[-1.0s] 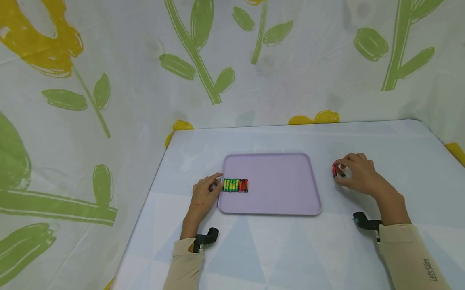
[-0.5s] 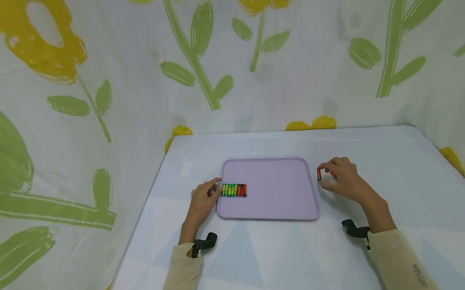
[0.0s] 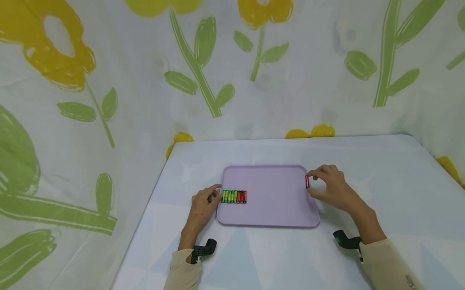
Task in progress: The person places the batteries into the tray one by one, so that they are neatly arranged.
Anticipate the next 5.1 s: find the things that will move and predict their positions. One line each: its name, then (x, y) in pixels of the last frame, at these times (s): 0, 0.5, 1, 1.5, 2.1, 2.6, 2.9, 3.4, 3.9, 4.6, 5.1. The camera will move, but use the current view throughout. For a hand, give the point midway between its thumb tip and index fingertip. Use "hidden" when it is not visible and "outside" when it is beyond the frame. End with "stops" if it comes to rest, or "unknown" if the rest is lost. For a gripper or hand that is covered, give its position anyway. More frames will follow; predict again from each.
red and black battery: (307, 181) (293, 184) (280, 186) (264, 192) (253, 196) (249, 196) stops
right hand: (307, 185) (293, 188) (280, 190) (264, 195) (252, 200) (249, 200) (248, 200) (248, 198) (262, 190) (284, 183) (302, 181)

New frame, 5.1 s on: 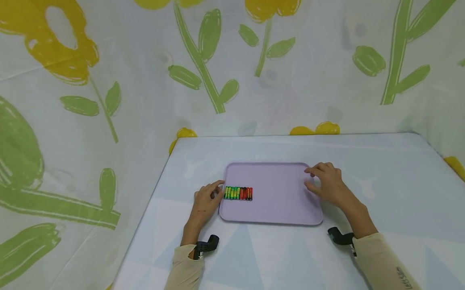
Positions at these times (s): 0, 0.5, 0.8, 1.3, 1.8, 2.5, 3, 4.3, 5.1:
orange-red and black battery: (338, 182) (338, 182) (338, 182) (338, 181) (337, 181) (325, 181) (310, 182) (269, 188) (257, 192)
right hand: (305, 179) (321, 178) (329, 179) (337, 183) (338, 183) (325, 184) (310, 185) (269, 192) (256, 195)

